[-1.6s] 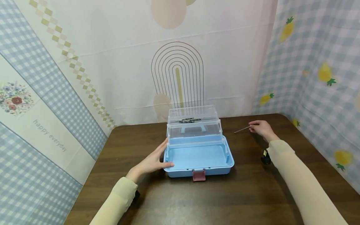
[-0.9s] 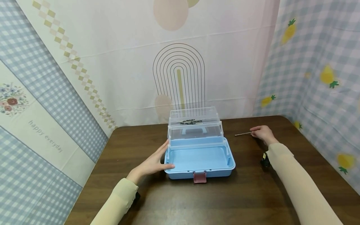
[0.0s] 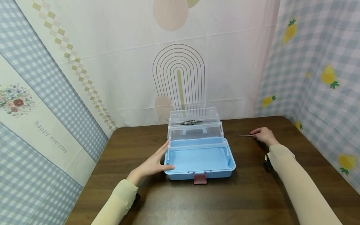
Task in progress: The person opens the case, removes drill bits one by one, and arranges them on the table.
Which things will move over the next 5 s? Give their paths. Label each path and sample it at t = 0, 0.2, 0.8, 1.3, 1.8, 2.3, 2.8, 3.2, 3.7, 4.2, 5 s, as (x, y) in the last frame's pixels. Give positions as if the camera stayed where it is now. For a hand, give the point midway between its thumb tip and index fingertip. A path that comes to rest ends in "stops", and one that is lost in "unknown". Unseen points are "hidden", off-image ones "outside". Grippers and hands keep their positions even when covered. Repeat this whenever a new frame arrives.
right hand: (253, 134) (253, 134) (252, 134) (252, 132) (252, 122) (240, 114) (221, 108) (214, 105) (207, 115) (205, 119) (205, 124)

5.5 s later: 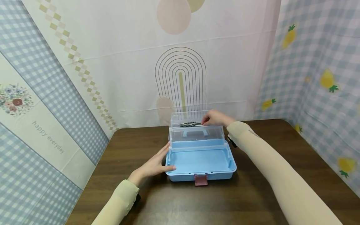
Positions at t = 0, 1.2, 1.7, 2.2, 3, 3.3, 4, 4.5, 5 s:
thick black and silver drill bit: (192, 124) (193, 123) (193, 122) (202, 115) (229, 104) (240, 100) (245, 111) (245, 121) (246, 129)
right hand: (203, 125) (203, 122) (204, 121) (214, 113) (242, 104) (252, 100) (257, 111) (257, 121) (257, 129)

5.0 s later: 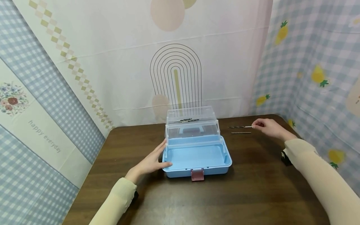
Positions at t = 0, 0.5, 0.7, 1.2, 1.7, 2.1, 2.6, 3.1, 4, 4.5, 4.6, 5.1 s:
thick black and silver drill bit: (241, 127) (241, 133) (242, 135) (242, 138) (243, 138) (246, 137) (246, 138) (246, 139) (246, 139) (244, 136) stops
right hand: (253, 127) (253, 132) (252, 133) (253, 135) (254, 135) (257, 135) (257, 138) (257, 139) (255, 139) stops

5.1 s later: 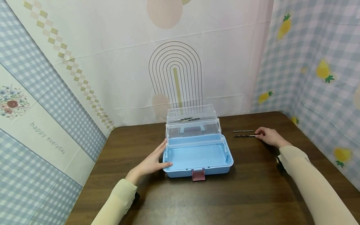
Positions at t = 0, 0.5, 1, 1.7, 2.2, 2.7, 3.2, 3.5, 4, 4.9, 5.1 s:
right hand: (257, 135) (256, 135) (256, 134) (256, 123) (247, 112) (229, 108) (217, 105) (213, 106) (205, 110) (199, 118) (199, 117)

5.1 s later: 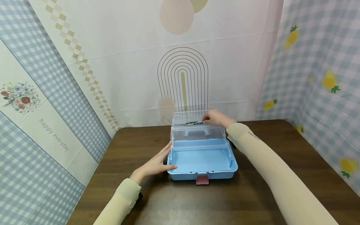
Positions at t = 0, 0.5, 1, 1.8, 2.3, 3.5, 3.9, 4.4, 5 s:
long thin silver drill bit: hidden hidden (195, 127) (195, 126) (196, 120) (217, 115) (229, 117) (240, 121) (247, 129)
right hand: (204, 122) (204, 126) (205, 127) (207, 125) (207, 120) (229, 115) (241, 116) (252, 121) (259, 129)

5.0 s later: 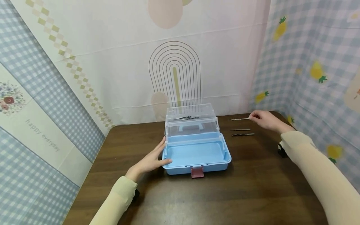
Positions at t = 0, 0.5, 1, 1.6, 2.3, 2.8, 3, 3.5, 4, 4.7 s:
long thin silver drill bit: (238, 119) (242, 130) (244, 140) stops
right hand: (250, 118) (253, 129) (254, 139) stops

